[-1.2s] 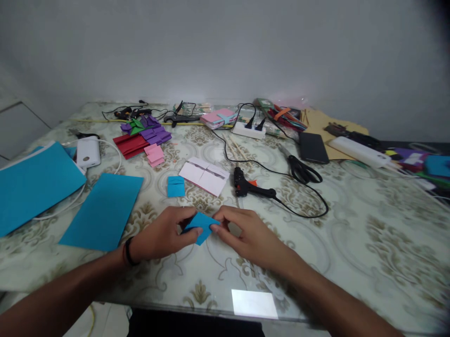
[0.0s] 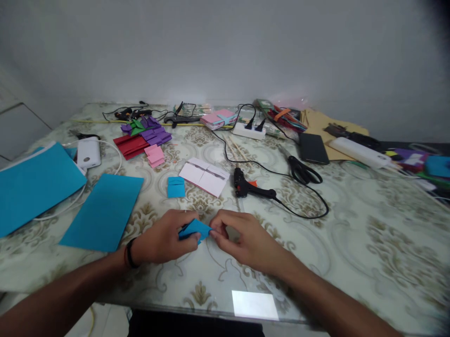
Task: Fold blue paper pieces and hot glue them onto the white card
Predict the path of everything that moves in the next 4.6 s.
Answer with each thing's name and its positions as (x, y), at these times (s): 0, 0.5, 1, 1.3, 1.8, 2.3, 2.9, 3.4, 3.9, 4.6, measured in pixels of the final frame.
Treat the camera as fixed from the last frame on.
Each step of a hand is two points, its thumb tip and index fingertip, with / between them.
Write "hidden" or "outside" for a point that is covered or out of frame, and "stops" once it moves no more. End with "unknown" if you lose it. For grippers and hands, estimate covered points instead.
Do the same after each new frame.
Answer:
left hand: (195, 235)/(186, 236) (196, 231)/(185, 234) (197, 230)/(185, 232) (195, 231)/(188, 234) (193, 231)/(188, 233) (196, 229)/(195, 230) (196, 227)/(182, 227) (197, 231)/(194, 231) (200, 233)/(197, 235) (203, 231)/(196, 235)
right hand: (212, 233)/(216, 239) (217, 229)/(220, 236) (223, 230)/(223, 234) (223, 231)/(224, 235) (220, 229)/(221, 234) (218, 229)/(219, 233) (220, 223)/(219, 228) (219, 228)/(217, 232) (220, 232)/(221, 237) (215, 226)/(217, 231)

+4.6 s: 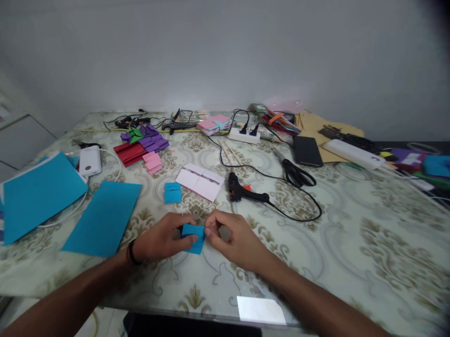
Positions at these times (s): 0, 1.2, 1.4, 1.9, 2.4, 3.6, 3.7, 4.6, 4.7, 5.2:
folded blue paper piece: (194, 237) (194, 229) (195, 226) (198, 231) (201, 225) (198, 228) (191, 231) (192, 238) stops
left hand: (197, 236)/(190, 240) (193, 230)/(181, 237) (193, 227)/(184, 237) (195, 232)/(181, 240) (193, 226)/(182, 237) (190, 217)/(193, 213) (189, 215)/(193, 214) (205, 178)/(200, 164) (210, 177)/(204, 165) (214, 194)/(216, 181)
right hand: (208, 231)/(209, 236) (212, 226)/(213, 233) (214, 224)/(215, 231) (206, 230)/(214, 240) (211, 224)/(211, 232) (207, 226)/(201, 225) (209, 223)/(201, 216) (263, 199)/(249, 189) (260, 202)/(247, 187) (262, 193)/(247, 181)

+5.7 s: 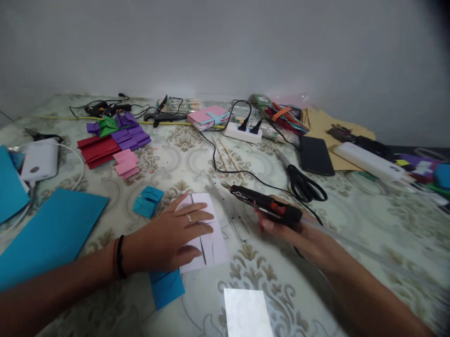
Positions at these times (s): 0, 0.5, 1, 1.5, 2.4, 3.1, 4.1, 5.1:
black hot glue gun: (271, 207) (263, 221) (258, 243) (245, 243) (247, 244) (256, 241) (264, 239) (268, 247)
left hand: (199, 253)/(213, 236) (192, 272)/(207, 243) (189, 274)/(205, 247) stops
right hand: (259, 218)/(256, 216) (245, 230)/(244, 237) (237, 243)/(247, 253) (227, 248)/(234, 250) (226, 247)/(235, 250) (237, 245)/(241, 240) (247, 243)/(255, 248) (251, 256)/(264, 261)

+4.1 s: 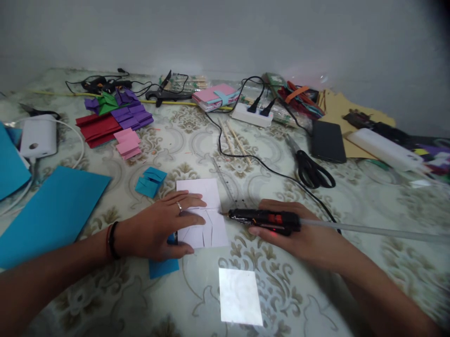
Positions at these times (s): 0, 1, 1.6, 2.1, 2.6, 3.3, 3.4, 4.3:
black hot glue gun: (267, 220) (272, 227) (273, 235) (261, 224) (249, 223) (252, 230) (254, 230) (262, 244)
right hand: (249, 223)/(257, 228) (253, 235)/(266, 240) (262, 246)/(258, 231) (243, 230)/(250, 232) (231, 227)/(238, 232) (235, 235)/(237, 234) (237, 236)/(242, 238) (245, 253)/(267, 256)

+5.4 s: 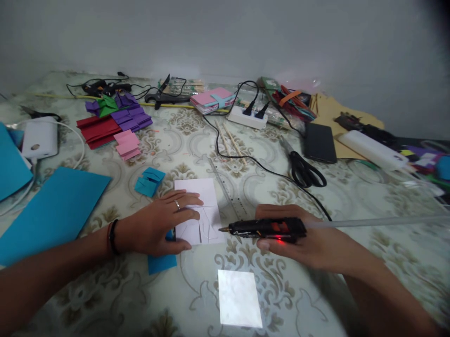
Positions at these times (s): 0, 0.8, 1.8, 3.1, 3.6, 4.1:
black hot glue gun: (270, 228) (253, 220) (253, 237) (259, 225) (261, 232) (256, 230)
right hand: (253, 238)/(268, 243) (239, 225)/(242, 226) (236, 244)/(255, 250) (243, 232)/(252, 234) (243, 240)/(263, 245) (239, 237)/(257, 240)

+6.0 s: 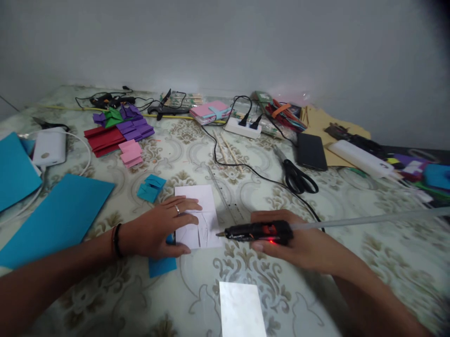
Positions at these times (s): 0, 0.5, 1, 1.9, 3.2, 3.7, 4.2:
folded blue paper piece: (162, 263) (162, 263) (158, 258) (241, 215) (208, 224) stops
black hot glue gun: (262, 231) (277, 201) (263, 194) (262, 198) stops
left hand: (188, 252)/(197, 228) (172, 244)/(177, 217) (155, 261)/(170, 238) (234, 211)/(237, 195) (188, 220)/(203, 209) (187, 219)/(205, 220) (187, 218)/(204, 219)
right hand: (248, 241)/(258, 243) (262, 209)/(267, 219) (262, 206)/(264, 195) (253, 223)/(241, 222) (220, 235)/(212, 234) (214, 243)/(212, 237) (216, 247)/(209, 240)

